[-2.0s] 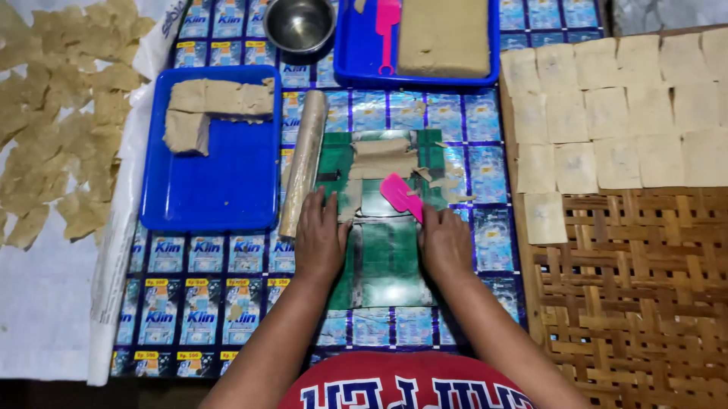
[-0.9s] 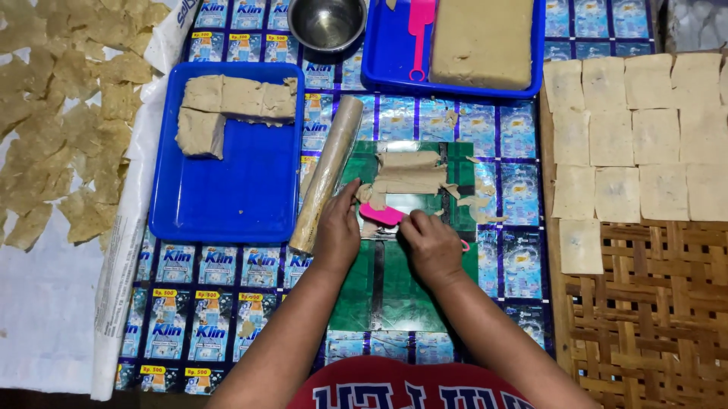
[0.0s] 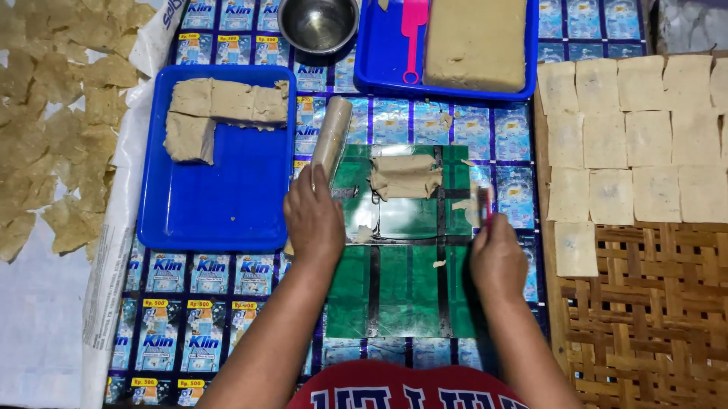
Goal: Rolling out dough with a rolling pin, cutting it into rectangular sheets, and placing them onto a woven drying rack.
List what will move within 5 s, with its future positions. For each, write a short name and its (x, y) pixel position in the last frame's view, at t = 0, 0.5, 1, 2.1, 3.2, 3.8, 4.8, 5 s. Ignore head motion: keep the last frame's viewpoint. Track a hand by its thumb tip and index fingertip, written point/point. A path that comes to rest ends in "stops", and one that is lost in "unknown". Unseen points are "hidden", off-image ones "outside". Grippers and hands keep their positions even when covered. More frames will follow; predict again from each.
beige pipe rolling pin: (317, 176) (360, 198) (395, 167) (395, 185) (402, 172) (399, 198) (398, 206) (399, 208)
pink plastic spatula: (489, 218) (476, 228) (467, 234) stops
left hand: (335, 203)/(319, 167) (339, 226)/(342, 190) (381, 141)/(366, 148) (365, 148)/(355, 164) (363, 145)/(356, 153) (366, 176)/(354, 178) (356, 182)/(354, 157) (359, 181)/(354, 150)
right hand: (485, 232)/(491, 224) (456, 196)/(469, 163) (437, 136)/(451, 144) (436, 164)/(443, 171) (452, 145)/(459, 155) (438, 172)/(454, 179) (437, 179)/(435, 145) (440, 173)/(440, 143)

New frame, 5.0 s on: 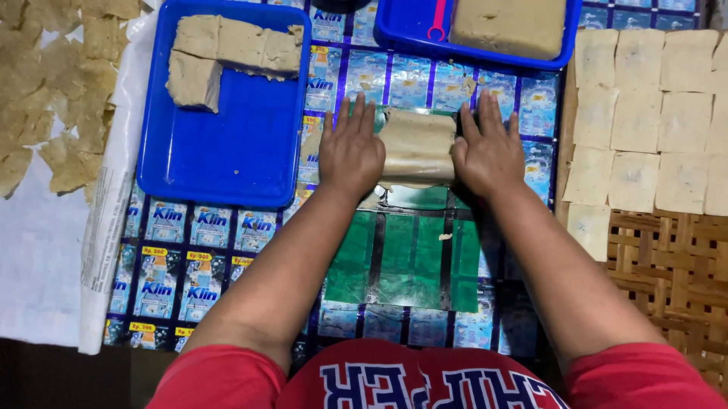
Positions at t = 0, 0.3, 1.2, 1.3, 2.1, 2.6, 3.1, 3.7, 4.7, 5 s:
beige pipe rolling pin: (412, 172) (412, 185) (413, 168) (412, 170) (415, 184) (415, 198) (413, 237) (401, 262) (399, 266) (402, 270)
pink plastic spatula: (522, 198) (522, 198) (522, 198) (522, 198) (522, 198) (522, 198) (530, 213) (489, 224) (452, 206) (477, 212)
left hand: (374, 138)/(372, 104) (400, 191)/(381, 145) (389, 185)/(385, 146) (398, 182)/(386, 143) (388, 181)/(378, 146) (386, 206)/(381, 170) (379, 242)/(384, 212) (385, 263)/(378, 233) (390, 273)/(379, 237) (389, 273)/(379, 239)
right hand: (459, 139)/(463, 106) (459, 167)/(470, 134) (455, 144)/(468, 122) (455, 142)/(468, 119) (457, 177)/(469, 146) (451, 200)/(474, 168) (517, 223)/(533, 223) (475, 218)/(470, 237) (443, 219)/(448, 216) (467, 225)/(474, 220)

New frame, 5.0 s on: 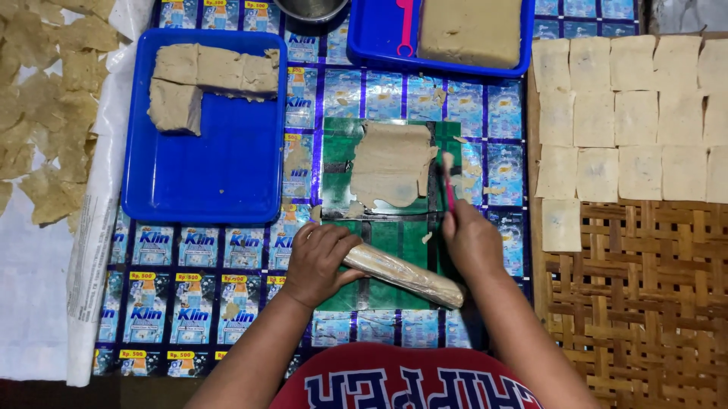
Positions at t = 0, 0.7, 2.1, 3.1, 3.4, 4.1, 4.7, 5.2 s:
beige pipe rolling pin: (384, 267) (399, 165) (395, 185) (383, 147) (384, 161) (393, 210) (387, 242) (382, 241)
pink plastic spatula: (452, 204) (493, 187) (493, 187) (493, 187) (493, 187) (487, 191) (432, 196) (423, 193)
left hand: (372, 271)/(360, 238) (388, 179)/(372, 145) (367, 169)/(353, 140) (344, 100)/(326, 70) (347, 138)/(340, 106) (370, 229)/(353, 194) (361, 249)/(354, 217) (360, 248)/(353, 217)
right hand: (446, 219)/(452, 213) (445, 144)/(453, 153) (430, 158)/(432, 133) (419, 89)/(431, 54) (419, 134)/(422, 104) (489, 190)/(493, 188) (439, 206)/(424, 191) (403, 204)/(395, 189)

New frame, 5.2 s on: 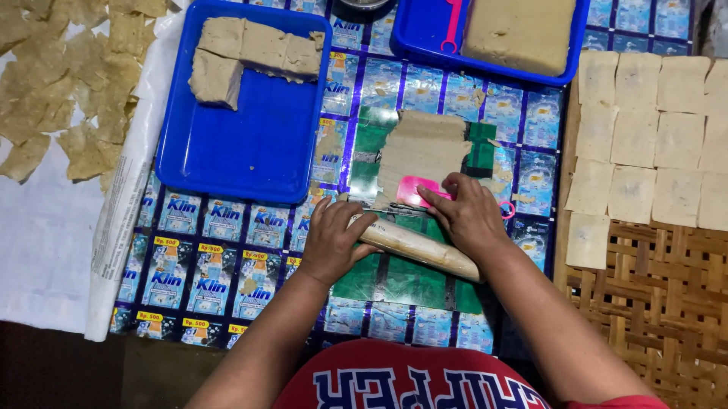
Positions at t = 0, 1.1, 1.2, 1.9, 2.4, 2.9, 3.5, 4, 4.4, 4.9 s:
beige pipe rolling pin: (403, 242) (410, 205) (412, 200) (416, 208) (415, 242) (407, 245) (415, 247) (415, 246) (417, 245) (422, 233)
pink plastic spatula: (453, 199) (538, 203) (538, 203) (540, 204) (497, 182) (479, 175) (506, 197) (467, 183) (493, 200) (514, 202)
left hand: (379, 246)/(375, 214) (385, 220)/(380, 187) (388, 203)/(381, 173) (387, 225)/(378, 184) (384, 248)/(382, 216) (386, 249)/(381, 219) (386, 251)/(382, 219) (387, 251)/(383, 220) (387, 250)/(383, 216) (386, 239)/(382, 208)
right hand: (429, 207)/(422, 189) (452, 216)/(473, 184) (453, 205)/(477, 172) (515, 209)/(543, 187) (491, 175)/(502, 182) (474, 177)/(484, 179) (495, 200)/(500, 201) (469, 184)/(460, 179) (487, 207)/(484, 200) (508, 199)/(514, 184)

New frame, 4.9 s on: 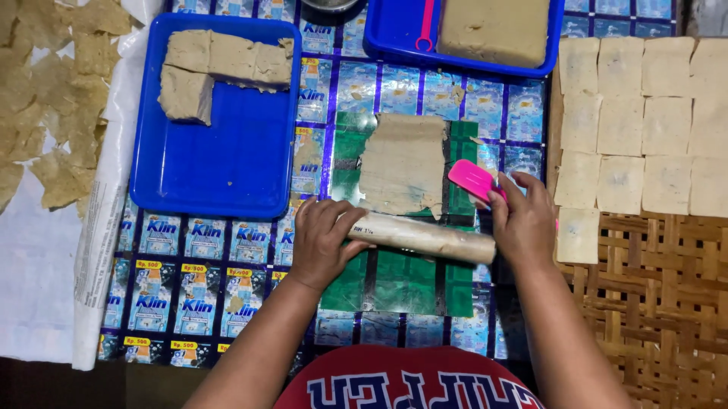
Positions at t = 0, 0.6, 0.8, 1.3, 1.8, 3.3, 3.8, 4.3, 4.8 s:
beige pipe rolling pin: (406, 234) (404, 180) (400, 191) (403, 193) (404, 200) (397, 177) (336, 113) stops
pink plastic spatula: (498, 197) (500, 171) (500, 171) (500, 171) (500, 171) (527, 158) (530, 173) (520, 171) (495, 167)
left hand: (370, 242)/(364, 211) (386, 187)/(382, 150) (374, 191)/(378, 165) (371, 198)/(370, 166) (375, 222)/(368, 185) (366, 209)/(350, 175) (346, 183)/(351, 162) stops
right hand: (492, 194)/(498, 178) (449, 174)/(450, 164) (444, 196)/(453, 163) (444, 192)/(460, 158) (447, 200)/(467, 165) (524, 138)/(534, 134) (496, 167)/(508, 164) (488, 172)/(499, 169) (465, 171)/(470, 163)

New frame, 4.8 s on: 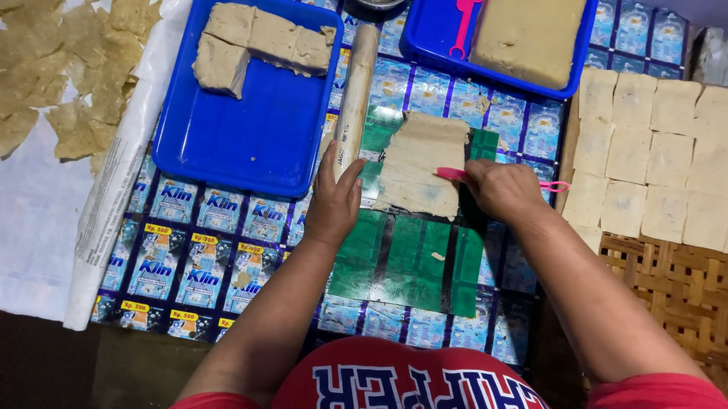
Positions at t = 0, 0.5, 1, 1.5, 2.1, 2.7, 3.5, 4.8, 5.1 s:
pink plastic spatula: (498, 180) (455, 170) (429, 269) (397, 258) (400, 228) (510, 235) (491, 218) (459, 264) (450, 259)
right hand: (468, 181)/(474, 175) (428, 172)/(433, 165) (420, 248)/(431, 245) (399, 237)/(411, 230) (400, 203)/(411, 201) (485, 224)/(485, 217) (465, 217)/(459, 209) (457, 237)/(465, 244) (448, 234)/(456, 239)

